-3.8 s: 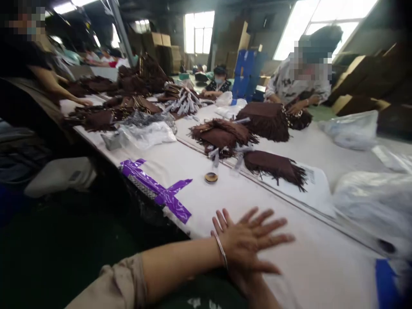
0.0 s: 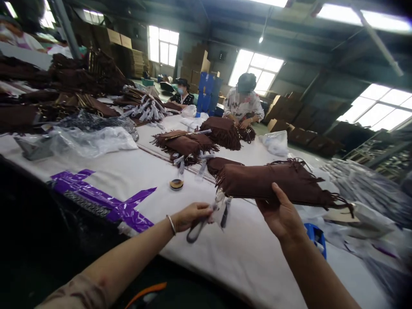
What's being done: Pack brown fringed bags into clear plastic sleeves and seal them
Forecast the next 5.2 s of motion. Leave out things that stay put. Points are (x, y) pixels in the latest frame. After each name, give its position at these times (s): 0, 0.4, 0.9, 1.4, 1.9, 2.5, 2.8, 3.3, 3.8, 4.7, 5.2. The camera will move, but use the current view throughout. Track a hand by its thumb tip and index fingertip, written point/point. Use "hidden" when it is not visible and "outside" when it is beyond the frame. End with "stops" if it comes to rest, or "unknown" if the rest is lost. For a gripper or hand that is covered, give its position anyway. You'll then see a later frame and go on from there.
brown fringed bag: (270, 183) (236, 231) (241, 230) (246, 228) (234, 236) (238, 242) (236, 240) (236, 244) (236, 241) (235, 240) (232, 232)
left hand: (213, 211)/(218, 212) (190, 203)/(193, 197) (216, 228)/(233, 223) (224, 222)/(236, 220) (220, 241)/(231, 236) (189, 245)/(192, 247) (192, 246)/(195, 248) (177, 222)/(186, 215) (191, 235)/(196, 249) (206, 245)/(207, 250) unknown
right hand: (273, 185)/(274, 181) (228, 243)/(220, 242) (272, 230)/(273, 226) (296, 263)/(269, 246) (314, 260)/(314, 252) (214, 250)/(206, 229) (208, 251)/(203, 231) (211, 245)/(203, 227) (218, 232)/(211, 218) (216, 241)/(209, 224) (222, 242)/(214, 225)

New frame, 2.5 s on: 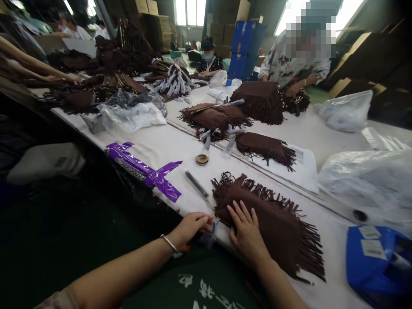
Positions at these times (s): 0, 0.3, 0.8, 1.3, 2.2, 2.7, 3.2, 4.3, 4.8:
brown fringed bag: (267, 227) (264, 224) (264, 228) (265, 226) (263, 224) (261, 215) (255, 215) (267, 220) (268, 225)
left hand: (211, 218)/(214, 220) (214, 219)/(217, 221) (200, 195)/(209, 190) (212, 209)/(217, 223) (228, 221)/(229, 226) unknown
right hand: (237, 227)/(230, 207) (230, 227)/(226, 207) (234, 222)/(227, 204) (243, 211)/(236, 197) (241, 220)/(234, 201) (246, 222)/(239, 204) (242, 233)/(230, 210) (244, 235)/(233, 221) (257, 252)/(256, 238)

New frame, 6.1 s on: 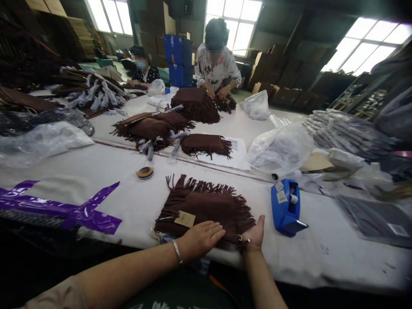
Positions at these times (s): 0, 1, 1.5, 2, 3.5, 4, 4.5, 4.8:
brown fringed bag: (203, 215) (197, 215) (200, 205) (199, 212) (200, 204) stops
left hand: (215, 239)/(225, 234) (164, 185)/(169, 196) (194, 171)/(192, 182) (194, 209)/(205, 196) (144, 165)/(144, 168) (167, 163)/(166, 165) (219, 160)/(219, 163) (218, 156)/(214, 158)
right hand: (263, 213)/(237, 202) (250, 206)/(241, 210) (215, 181)/(208, 187) (211, 205)/(204, 193) unknown

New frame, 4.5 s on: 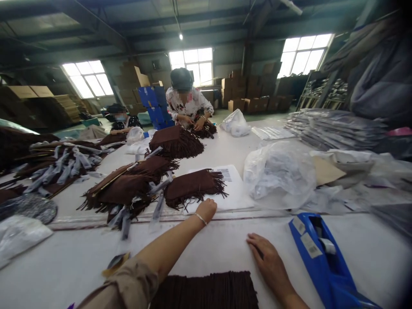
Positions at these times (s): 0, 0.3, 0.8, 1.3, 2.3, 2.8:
clear plastic sleeve: (222, 191) (221, 191) (233, 197) (217, 245) (216, 231) (211, 238)
left hand: (214, 209)/(216, 211) (212, 202)/(209, 206) (227, 214)/(223, 219) (204, 210)/(208, 213) (166, 252)/(173, 249) (178, 256)/(181, 256)
right hand: (252, 248)/(248, 242) (252, 248)/(248, 241) (248, 241)/(244, 235) (226, 302)/outside (276, 282)/(278, 251) (258, 287)/(253, 281)

